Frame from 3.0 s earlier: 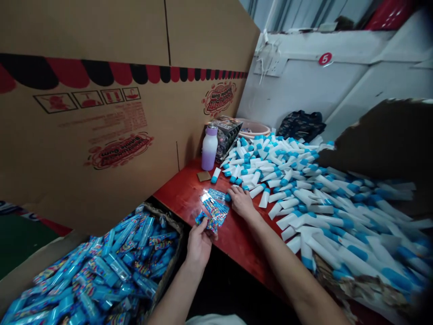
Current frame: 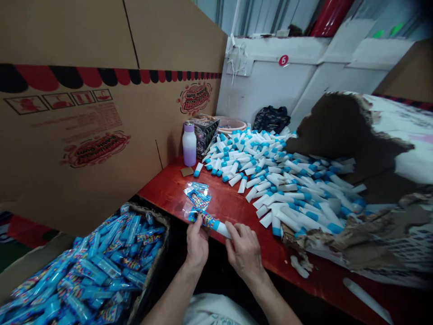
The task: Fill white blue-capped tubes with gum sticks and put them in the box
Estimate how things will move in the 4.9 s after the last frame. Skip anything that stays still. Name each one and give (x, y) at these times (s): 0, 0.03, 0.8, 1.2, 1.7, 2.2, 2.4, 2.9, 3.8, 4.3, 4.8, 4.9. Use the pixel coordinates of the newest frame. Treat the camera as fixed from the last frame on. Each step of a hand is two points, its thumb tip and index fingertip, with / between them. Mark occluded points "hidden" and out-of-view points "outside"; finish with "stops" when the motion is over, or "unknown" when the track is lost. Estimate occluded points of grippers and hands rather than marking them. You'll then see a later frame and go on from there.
white tube with blue cap: (218, 227) (217, 227) (215, 222) (206, 229) (158, 227) hidden hidden hidden hidden hidden hidden hidden
blue printed wrapper sleeve: (205, 218) (205, 219) (210, 217) (205, 227) (158, 227) hidden hidden hidden hidden hidden hidden hidden
white tube with blue cap: (242, 185) (242, 185) (242, 185) (242, 185) (242, 185) (242, 185) (242, 185) (242, 185) (237, 176) (235, 193) (234, 223) (233, 224)
blue printed wrapper sleeve: hidden hidden hidden hidden hidden (198, 199) (202, 207) (219, 208) (199, 196) (195, 200) (210, 206) (210, 207)
left hand: (202, 215)/(205, 214) (203, 215)/(207, 215) (214, 219)/(223, 219) (200, 216)/(203, 215) (164, 223)/(160, 220) (167, 229)/(164, 222) (196, 212)/(198, 213) (219, 205)/(218, 204) (200, 191)/(200, 195) (198, 197)/(198, 200) (212, 202)/(210, 202) (212, 202)/(210, 202)
right hand: (230, 236)/(226, 222) (230, 236)/(225, 223) (218, 229)/(219, 238) (211, 239)/(214, 246) (201, 211)/(201, 215) (202, 204)/(201, 205) (209, 212)/(206, 210) (223, 211)/(226, 218) (238, 182)/(238, 179) (238, 202)/(240, 200) (246, 238)/(241, 235) (247, 239)/(241, 238)

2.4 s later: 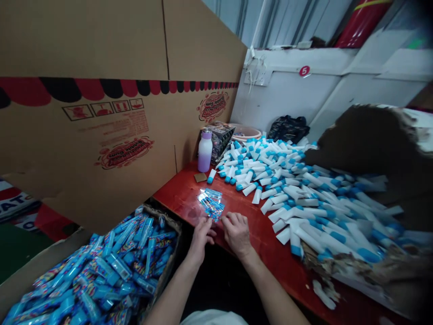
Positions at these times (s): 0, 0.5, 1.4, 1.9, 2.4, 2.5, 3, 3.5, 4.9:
white tube with blue cap: (257, 195) (257, 195) (252, 185) (252, 204) (252, 237) (252, 237) (247, 236) (245, 232) (183, 227)
blue printed wrapper sleeve: (216, 215) (235, 218) (214, 204) (211, 207) (227, 216) (227, 216) (233, 220) (235, 218) (183, 227)
left hand: (212, 220)/(213, 221) (236, 216)/(234, 214) (216, 199)/(216, 203) (215, 205)/(214, 208) (229, 212)/(227, 212) (229, 212)/(226, 211) (235, 215)/(232, 214) (236, 216)/(244, 221) (187, 222)/(187, 220)
right hand: (224, 222)/(220, 219) (240, 222)/(242, 230) (253, 192)/(252, 189) (255, 214)/(257, 212) (265, 254)/(261, 251) (266, 256)/(260, 254) (265, 257)/(256, 256) (255, 248)/(249, 248) (208, 227)/(211, 228)

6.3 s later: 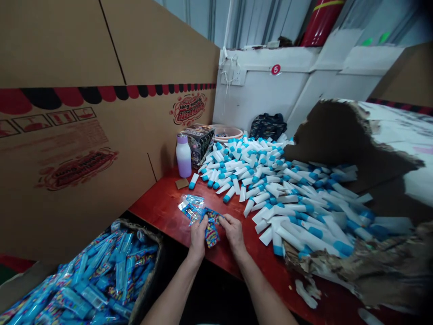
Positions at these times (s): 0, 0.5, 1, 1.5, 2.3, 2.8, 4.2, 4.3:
white tube with blue cap: (229, 194) (229, 194) (228, 194) (226, 204) (227, 235) (220, 233) (175, 246) (168, 248)
blue printed wrapper sleeve: (211, 215) (210, 199) (197, 203) (195, 211) (202, 228) (198, 223) (174, 247) (167, 248)
blue printed wrapper sleeve: (212, 234) (206, 223) (206, 223) (206, 223) hidden hidden hidden hidden
left hand: (208, 216)/(211, 218) (208, 203)/(208, 203) (200, 196)/(200, 202) (195, 205)/(196, 208) (208, 224)/(213, 225) (204, 221)/(207, 221) (182, 246)/(181, 245) (172, 246)/(171, 242)
right hand: (219, 217)/(220, 225) (215, 205)/(219, 213) (224, 192)/(228, 189) (224, 208)/(224, 200) (216, 238)/(227, 231) (229, 239)/(229, 226) (186, 258)/(191, 263) (185, 253)/(191, 258)

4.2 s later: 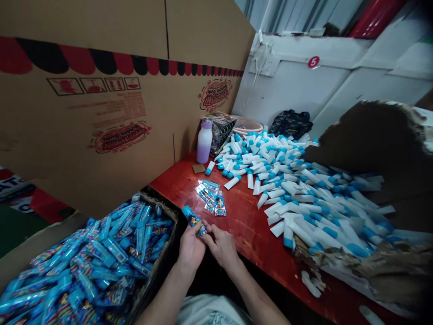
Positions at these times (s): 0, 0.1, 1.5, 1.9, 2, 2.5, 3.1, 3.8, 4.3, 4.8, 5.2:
white tube with blue cap: (232, 182) (232, 182) (232, 182) (229, 184) (234, 183) (246, 205) (243, 218) (226, 215) (210, 212) (179, 216) hidden
blue printed wrapper sleeve: hidden hidden (224, 207) (212, 201) (209, 200) (217, 202) (225, 209) (221, 207) (210, 210) (178, 214) hidden
left hand: (202, 222)/(201, 220) (193, 220)/(191, 216) (230, 206)/(229, 210) (214, 194)/(214, 201) (210, 194)/(210, 200) (218, 198)/(216, 201) (230, 206)/(233, 208) (223, 201)/(226, 201) (213, 205)/(216, 207) (185, 218)/(180, 207) (159, 215)/(162, 211)
right hand: (204, 232)/(207, 238) (203, 228)/(207, 234) (230, 207)/(230, 218) (231, 187)/(227, 182) (230, 186)/(227, 184) (253, 201)/(254, 197) (252, 222)/(252, 215) (234, 222)/(231, 227) (216, 219)/(219, 233) (211, 202)/(214, 203) (217, 201)/(216, 204)

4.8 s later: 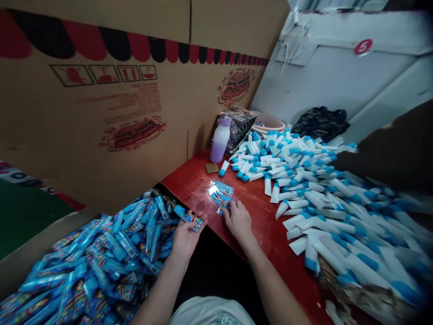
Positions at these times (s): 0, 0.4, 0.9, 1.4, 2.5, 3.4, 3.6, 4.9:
white tube with blue cap: (268, 185) (268, 185) (268, 185) (268, 185) (261, 205) (273, 238) (274, 239) (258, 219)
blue printed wrapper sleeve: hidden (225, 204) (246, 216) (250, 212) (230, 205) (253, 219) (254, 219) (256, 212)
left hand: (196, 223)/(191, 210) (169, 217)/(172, 213) (246, 218)/(243, 215) (256, 212)/(253, 216) (229, 204)/(235, 209) (254, 216)/(254, 221) (255, 216)/(254, 220) (264, 221)/(266, 221)
right hand: (224, 208)/(227, 208) (230, 207)/(229, 209) (251, 226)/(252, 215) (258, 212)/(253, 225) (266, 211)/(265, 205) (284, 251)/(280, 240) (285, 253)/(280, 242) (267, 231)/(263, 227)

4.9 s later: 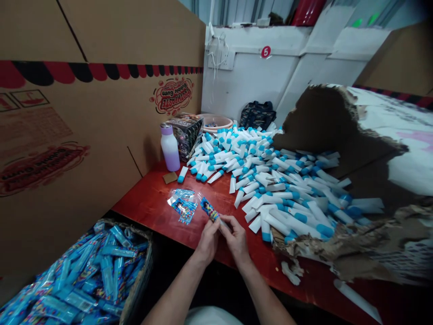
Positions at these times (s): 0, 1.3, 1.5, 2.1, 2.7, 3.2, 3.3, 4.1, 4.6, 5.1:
white tube with blue cap: (214, 215) (159, 237) (120, 247) hidden hidden hidden hidden hidden hidden hidden
blue printed wrapper sleeve: (209, 209) (163, 235) (124, 245) hidden hidden hidden hidden hidden hidden hidden
white tube with blue cap: (216, 177) (216, 177) (216, 177) (216, 177) (216, 177) (216, 177) (216, 177) (213, 178) (217, 189) (218, 222)
blue printed wrapper sleeve: hidden hidden hidden (188, 212) (208, 212) (216, 200) (212, 198) (185, 196) (180, 200) (196, 210)
blue printed wrapper sleeve: hidden hidden hidden (187, 218) (208, 221) (205, 215) (205, 215) (205, 215) (205, 215) hidden
left hand: (216, 216)/(220, 215) (172, 236)/(169, 233) (131, 245)/(129, 243) (162, 232)/(164, 226) (204, 213)/(206, 214) (199, 203)/(192, 195) (202, 204)/(201, 200) (185, 191)/(189, 198) (180, 196)/(183, 201) (195, 208)/(200, 214)
right hand: (220, 224)/(218, 221) (190, 232)/(192, 239) (184, 216)/(188, 214) (194, 214)/(193, 214) (213, 215)/(212, 215) (225, 203)/(223, 206) (222, 202)/(220, 204) (210, 174)/(214, 172) (214, 190)/(214, 182) (221, 232)/(214, 217)

